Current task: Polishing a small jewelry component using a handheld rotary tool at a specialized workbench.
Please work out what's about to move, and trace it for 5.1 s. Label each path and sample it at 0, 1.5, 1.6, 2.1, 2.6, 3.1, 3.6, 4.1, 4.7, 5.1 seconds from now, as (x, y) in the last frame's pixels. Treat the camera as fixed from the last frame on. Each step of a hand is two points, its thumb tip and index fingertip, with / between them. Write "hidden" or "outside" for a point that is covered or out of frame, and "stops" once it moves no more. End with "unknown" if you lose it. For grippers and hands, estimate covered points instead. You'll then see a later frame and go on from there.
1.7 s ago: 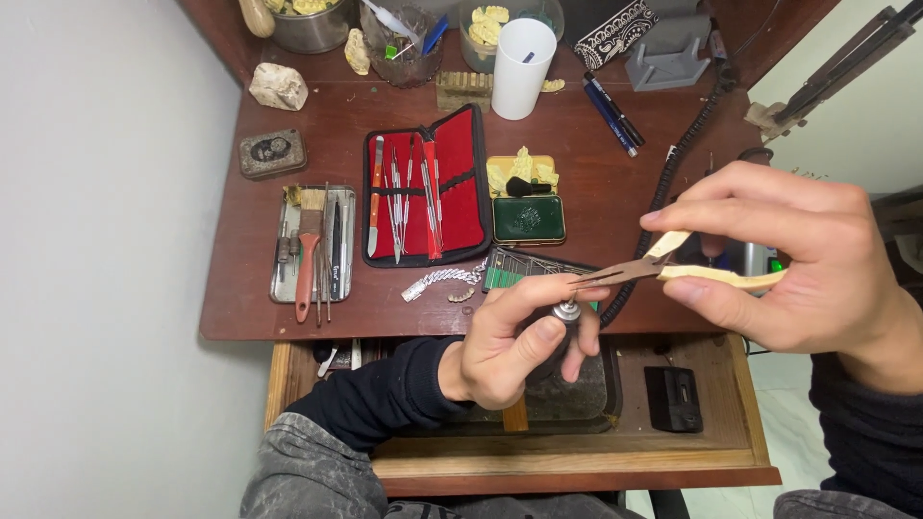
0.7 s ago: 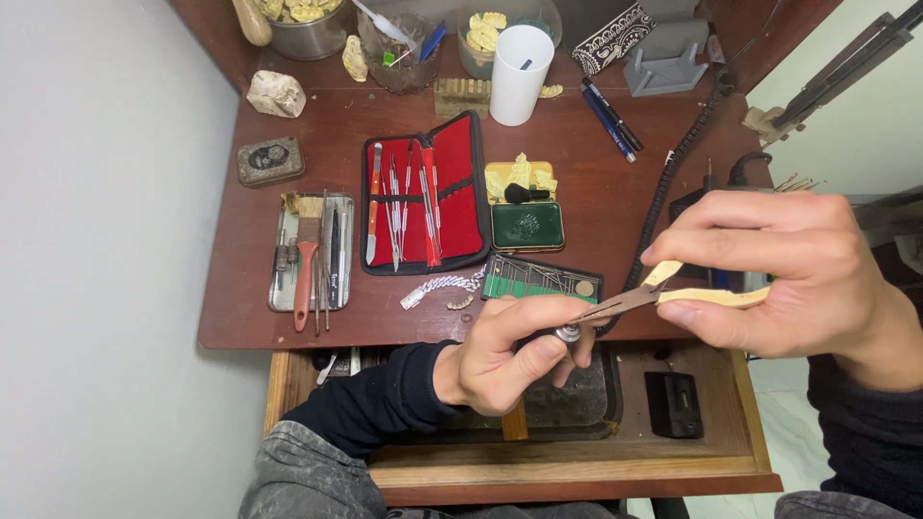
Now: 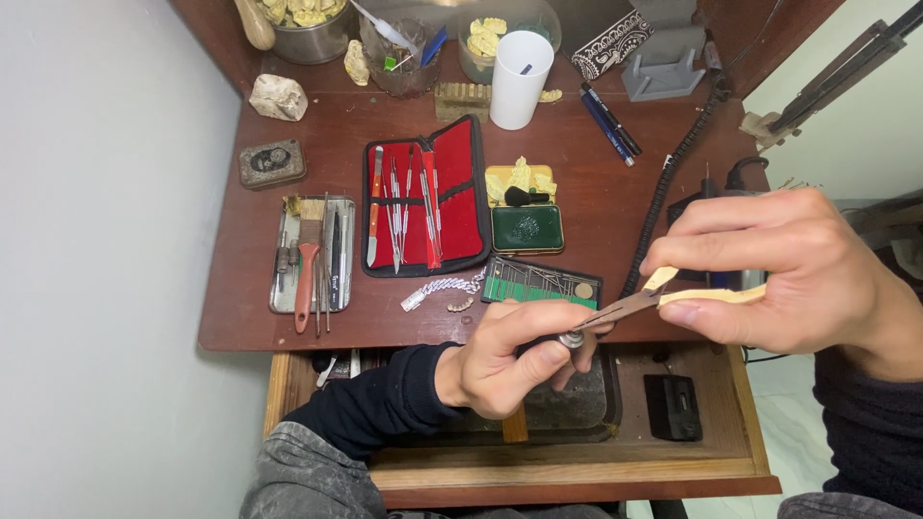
cream-handled needle-nose pliers: (659, 294) (666, 280) (666, 281) (666, 285) (693, 184) (603, 176) (591, 190) stops
black rotary tool handpiece: (557, 349) (562, 355) (562, 355) (562, 358) (558, 349) (541, 339) (547, 345) (538, 323) (646, 307) (648, 301)
left hand: (560, 348)/(599, 322) (578, 358)/(603, 323) (579, 357)/(604, 323) (578, 361)/(611, 331) (571, 348)/(599, 305) (553, 328)/(551, 290) (557, 332)/(557, 295) (525, 300)/(526, 275) (592, 290)/(577, 247) (430, 303)/(432, 281)
right hand: (663, 296)/(654, 273) (661, 294)/(638, 255) (661, 293)/(639, 256) (662, 297)/(640, 266) (713, 207)/(659, 172) (594, 197)/(627, 187) (579, 205)/(614, 198) (581, 428)/(600, 419) (599, 326)/(616, 237) (568, 322)/(585, 290)

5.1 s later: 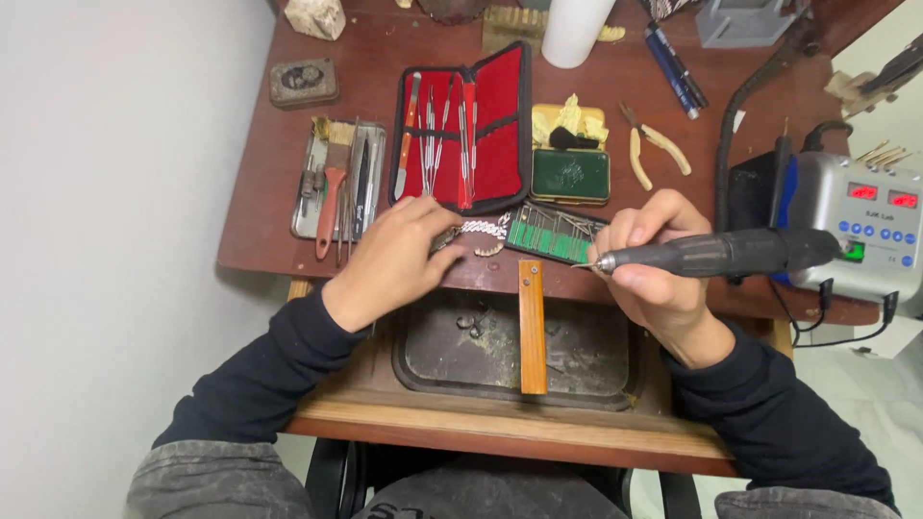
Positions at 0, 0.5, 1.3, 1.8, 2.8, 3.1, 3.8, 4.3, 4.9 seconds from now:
black rotary tool handpiece: (714, 255) (685, 267) (688, 267) (670, 259) (665, 265) stops
small curved silver jewelry piece: (490, 251) (508, 256) (538, 265) (535, 266) (532, 275) stops
left hand: (461, 248)/(465, 225) (493, 262)/(489, 252) (545, 279)/(550, 242) (538, 293)/(538, 257) (535, 303)/(536, 270) stops
right hand: (615, 273)/(639, 241) (586, 260)/(595, 234) (576, 274)/(588, 254) (566, 281)/(578, 260) (562, 292)/(571, 271) stops

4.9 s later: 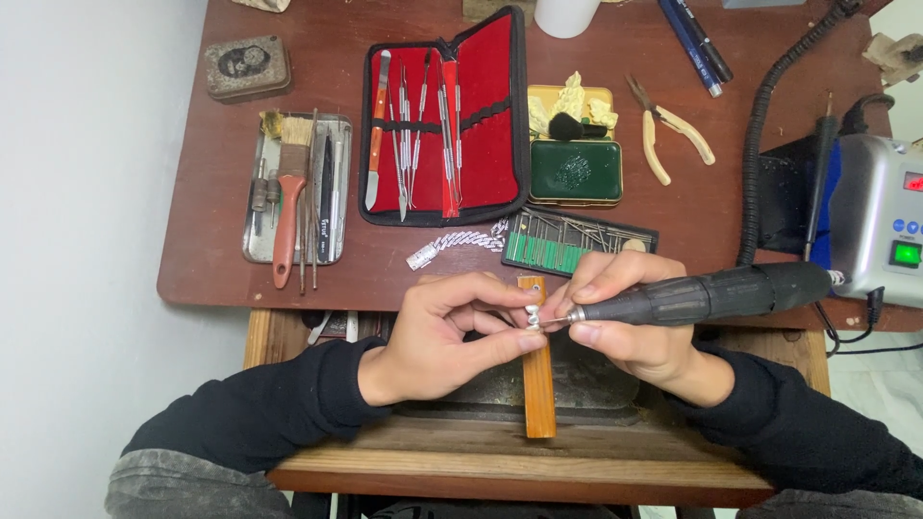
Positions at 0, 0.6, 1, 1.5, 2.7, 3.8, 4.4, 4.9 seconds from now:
cream-handled needle-nose pliers: (660, 125) (660, 125) (660, 125) (660, 125) (694, 95) outside outside outside
black rotary tool handpiece: (702, 297) (744, 310) (756, 320) (699, 313) (649, 330) (699, 448) (687, 435) (687, 435)
small curved silver jewelry piece: (532, 316) (485, 271) (480, 268) hidden (474, 270) stops
left hand: (536, 343)/(537, 299) (482, 278)/(486, 267) (478, 280)/(486, 260) (611, 365)/(608, 297) (626, 264)/(672, 210) (695, 395)/(778, 380) (689, 398)/(772, 379) (690, 401)/(777, 388)
right hand: (573, 332)/(583, 301) (600, 332)/(615, 300) (606, 344)/(622, 310) (605, 342)/(603, 298) (682, 110)/(705, 111) outside/(864, 183) outside/(886, 219) outside/(902, 230)

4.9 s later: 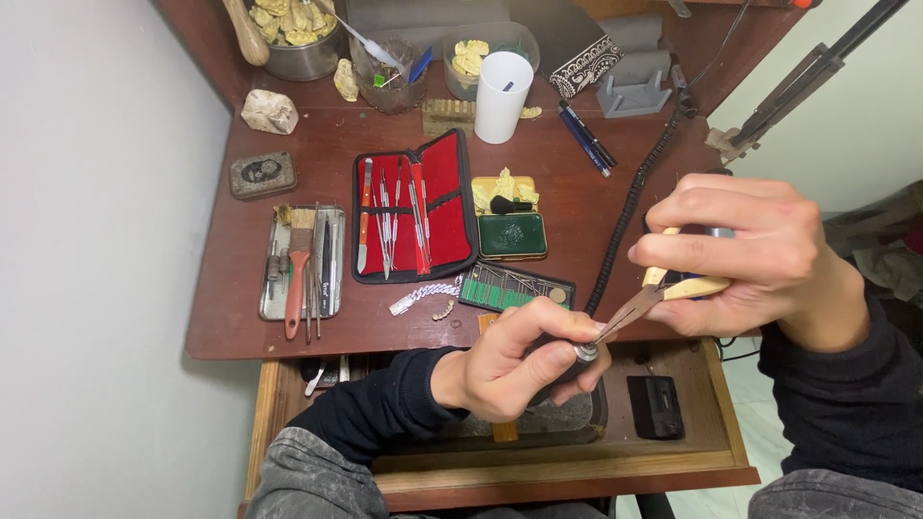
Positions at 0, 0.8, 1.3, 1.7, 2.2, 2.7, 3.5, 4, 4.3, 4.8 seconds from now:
cream-handled needle-nose pliers: (659, 288) (618, 138) (566, 199) stops
black rotary tool handpiece: (560, 371) (553, 365) (555, 335) (560, 347) (552, 333) (606, 323) (606, 307) (600, 316) (603, 328) (607, 337)
small curved silver jewelry piece: (446, 311) (446, 311) (446, 311) (446, 311) (446, 311) (446, 311) (470, 318) (487, 322) (484, 331) (486, 345)
left hand: (562, 354)/(595, 336) (564, 335)/(586, 302) (557, 300)/(576, 264) (562, 315)/(583, 281) (533, 294)/(538, 270) (540, 291)/(528, 272) (454, 328)/(447, 312) (491, 332)/(487, 303) (490, 346)/(486, 320) (491, 357)/(485, 335)
right hand: (657, 310)/(642, 254) (620, 158)/(626, 141) (556, 203)/(585, 198) (548, 204)/(573, 197) (604, 373)/(640, 368) (596, 348)/(588, 298) (532, 318)/(527, 299) (520, 333)/(521, 312) (515, 345)/(521, 324) (517, 355)/(521, 333)

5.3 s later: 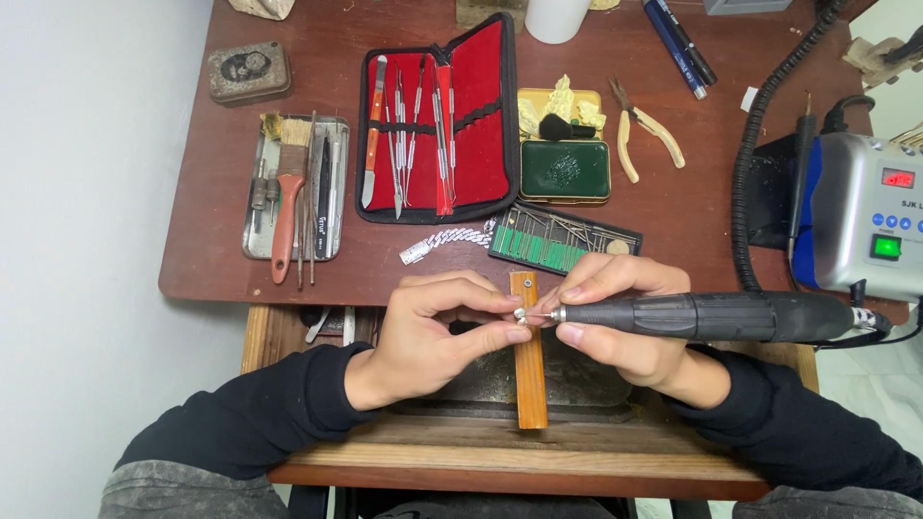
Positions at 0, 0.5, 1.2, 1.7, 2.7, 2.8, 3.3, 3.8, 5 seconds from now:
black rotary tool handpiece: (702, 316) (702, 317) (701, 314) (703, 315) (693, 288) (688, 292) (692, 287) (689, 283) (694, 258)
left hand: (524, 332)/(519, 304) (523, 333)/(519, 305) (525, 335)/(520, 307) (522, 334)/(520, 307) (520, 333)/(523, 307) (520, 335)/(522, 308) (515, 320)/(519, 303) (518, 323)/(523, 308) (533, 390)/(534, 375)
right hand: (560, 332)/(568, 304) (560, 333)/(568, 305) (564, 332)/(572, 303) (564, 334)/(572, 305) (575, 323)/(575, 294) (568, 330)/(572, 295) (563, 324)/(578, 295) (559, 327)/(575, 297) (584, 292)/(593, 272)

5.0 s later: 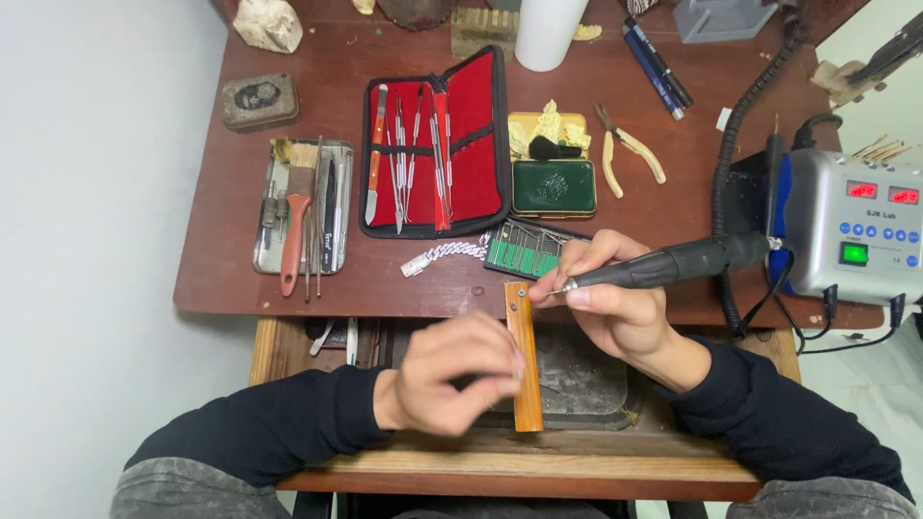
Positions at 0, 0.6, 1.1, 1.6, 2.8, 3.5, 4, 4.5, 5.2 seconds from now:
black rotary tool handpiece: (668, 264) (645, 277) (655, 278) (663, 250) (653, 274) stops
small curved silver jewelry piece: hidden hidden outside (522, 283) (509, 298) stops
left hand: (524, 386)/(525, 372) (536, 512)/(559, 509) outside (521, 298)/(517, 265) (507, 306)/(508, 288) stops
right hand: (571, 297)/(578, 279) (541, 307)/(554, 290) (554, 303)/(566, 287) (566, 271)/(574, 250) (546, 302)/(555, 279) stops

